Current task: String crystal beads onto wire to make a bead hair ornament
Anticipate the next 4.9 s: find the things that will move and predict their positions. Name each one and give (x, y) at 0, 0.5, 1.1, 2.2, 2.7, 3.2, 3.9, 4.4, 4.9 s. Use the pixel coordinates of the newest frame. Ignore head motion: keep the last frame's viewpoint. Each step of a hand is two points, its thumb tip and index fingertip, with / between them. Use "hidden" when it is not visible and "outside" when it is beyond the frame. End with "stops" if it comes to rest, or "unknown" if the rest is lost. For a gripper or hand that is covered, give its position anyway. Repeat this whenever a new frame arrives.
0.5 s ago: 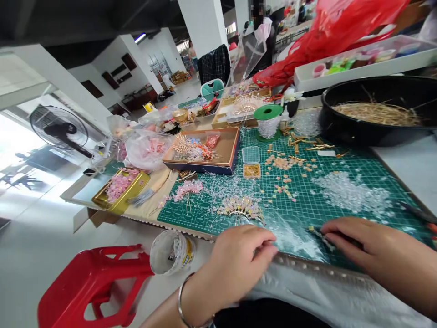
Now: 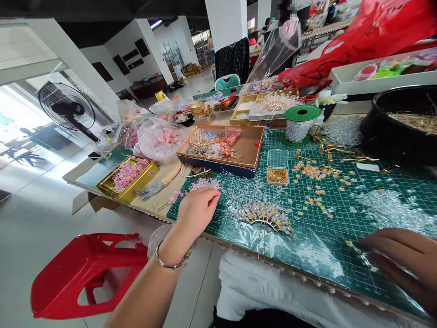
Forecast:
thin strand of clear crystal beads: hidden hidden (239, 182) (262, 175) (310, 233) outside outside outside outside
left hand: (214, 196)/(220, 196) (228, 186)/(232, 188) (233, 180)/(237, 182) (259, 173)/(262, 172) (261, 186)/(264, 183) outside outside outside outside

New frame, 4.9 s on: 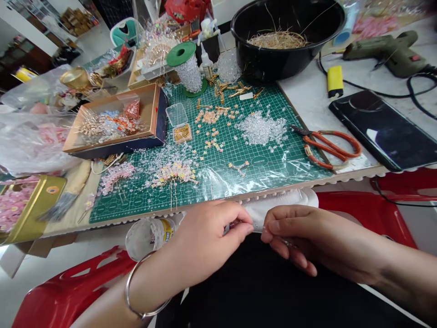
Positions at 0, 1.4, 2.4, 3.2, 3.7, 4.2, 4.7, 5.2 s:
beaded wire sprig with yellow and peach flowers: (239, 168) (239, 168) (239, 168) (239, 168) (239, 168) (239, 168) (239, 166) (259, 180)
thin strand of clear crystal beads: (259, 231) (264, 228) (277, 232) (260, 265) (256, 251) (251, 239) (248, 228) (253, 230)
left hand: (248, 226)/(251, 234) (253, 229)/(257, 236) (278, 230)/(271, 237) (268, 221)/(273, 222) (262, 230)/(261, 237) (262, 227)/(258, 226) (231, 167)/(238, 165) (260, 185)/(258, 184)
right hand: (263, 225)/(264, 241) (272, 226)/(275, 241) (287, 232)/(283, 238) (280, 223)/(287, 236) (274, 225)/(279, 242) unknown

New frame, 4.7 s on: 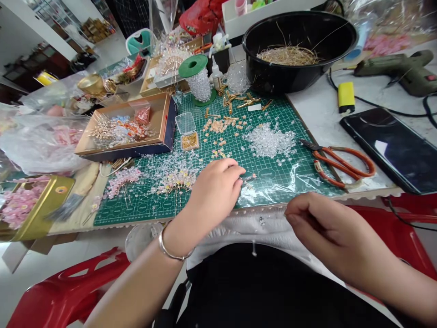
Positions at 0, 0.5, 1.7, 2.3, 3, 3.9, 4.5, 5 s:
beaded wire sprig with yellow and peach flowers: (247, 179) (268, 196) (290, 228) (292, 223) (295, 222) (296, 232) (303, 248) (305, 263)
thin strand of clear crystal beads: (255, 246) (262, 251) (265, 240) (279, 234) hidden hidden (300, 309) (308, 308)
left hand: (239, 180)/(246, 177) (269, 202)/(267, 201) (296, 232)/(289, 232) (288, 211)/(292, 227) (299, 237)/(290, 234) (290, 239)/(292, 251) (301, 250)/(296, 253) (289, 252)/(294, 261)
right hand: (293, 218)/(295, 228) (292, 209)/(287, 217) (306, 236)/(301, 245) (304, 230)/(298, 234) (295, 232)/(302, 241) (296, 243)/(301, 252) (301, 249)/(304, 269) (315, 264)/(311, 273)

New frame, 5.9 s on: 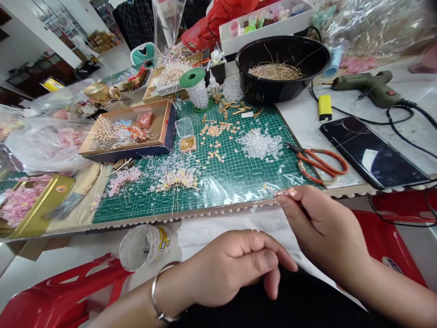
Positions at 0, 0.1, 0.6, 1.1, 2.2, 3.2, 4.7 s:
beaded wire sprig with yellow and peach flowers: (279, 193) (277, 195) (267, 237) (268, 217) (270, 271) (272, 227) (270, 255)
thin strand of clear crystal beads: (257, 210) (253, 206) (240, 257) hidden (256, 288) (249, 263) (252, 279)
left hand: (282, 259)/(301, 281) (281, 267)/(297, 289) (236, 189)/(248, 191) (264, 240)/(270, 224) (270, 242)/(266, 237) (261, 219)/(273, 238) (257, 233)/(258, 240)
right hand: (282, 198)/(288, 212) (280, 201)/(289, 216) (266, 240)/(281, 261) (264, 230)/(264, 242) (281, 272)/(277, 271) (289, 234)/(276, 229) (271, 254)/(282, 272)

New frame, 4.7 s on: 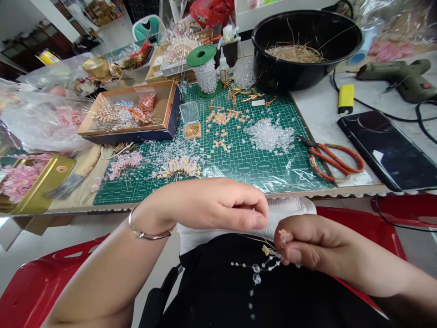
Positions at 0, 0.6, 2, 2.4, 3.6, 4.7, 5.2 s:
beaded wire sprig with yellow and peach flowers: (277, 250) (288, 192) (289, 256) (304, 219) (287, 199) hidden (279, 264)
thin strand of clear crystal beads: (257, 272) (259, 206) (268, 286) (272, 239) (254, 204) hidden hidden
left hand: (268, 228)/(266, 235) (275, 223)/(279, 235) (276, 226)/(273, 227) (297, 273)/(300, 289) (259, 228)/(265, 230) (276, 228)/(268, 227) (296, 250)/(284, 246)
right hand: (280, 250)/(288, 268) (290, 198)/(292, 217) (294, 258)/(295, 267) (300, 217)/(303, 234) (289, 204)/(292, 217) unknown

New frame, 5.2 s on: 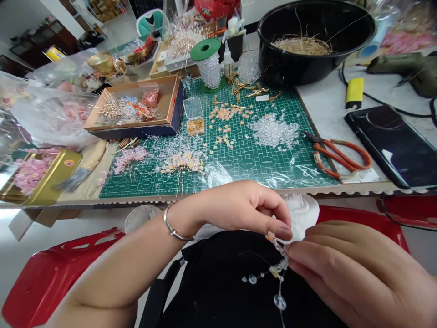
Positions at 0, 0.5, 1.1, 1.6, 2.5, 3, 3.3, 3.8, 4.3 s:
beaded wire sprig with yellow and peach flowers: (280, 255) (288, 236) (281, 240) (280, 236) (288, 219) (290, 206) (290, 220) (283, 212) hidden
thin strand of clear crystal beads: hidden (259, 245) (254, 259) (256, 254) (308, 257) (261, 199) (311, 245) (278, 247) (288, 239)
left hand: (297, 242)/(285, 239) (305, 240)/(292, 243) (291, 234)/(288, 239) (298, 240)/(283, 235) (293, 227)/(287, 227) (296, 218)/(291, 224) (300, 230)/(291, 226) (300, 216)/(277, 215) (306, 208)/(280, 217)

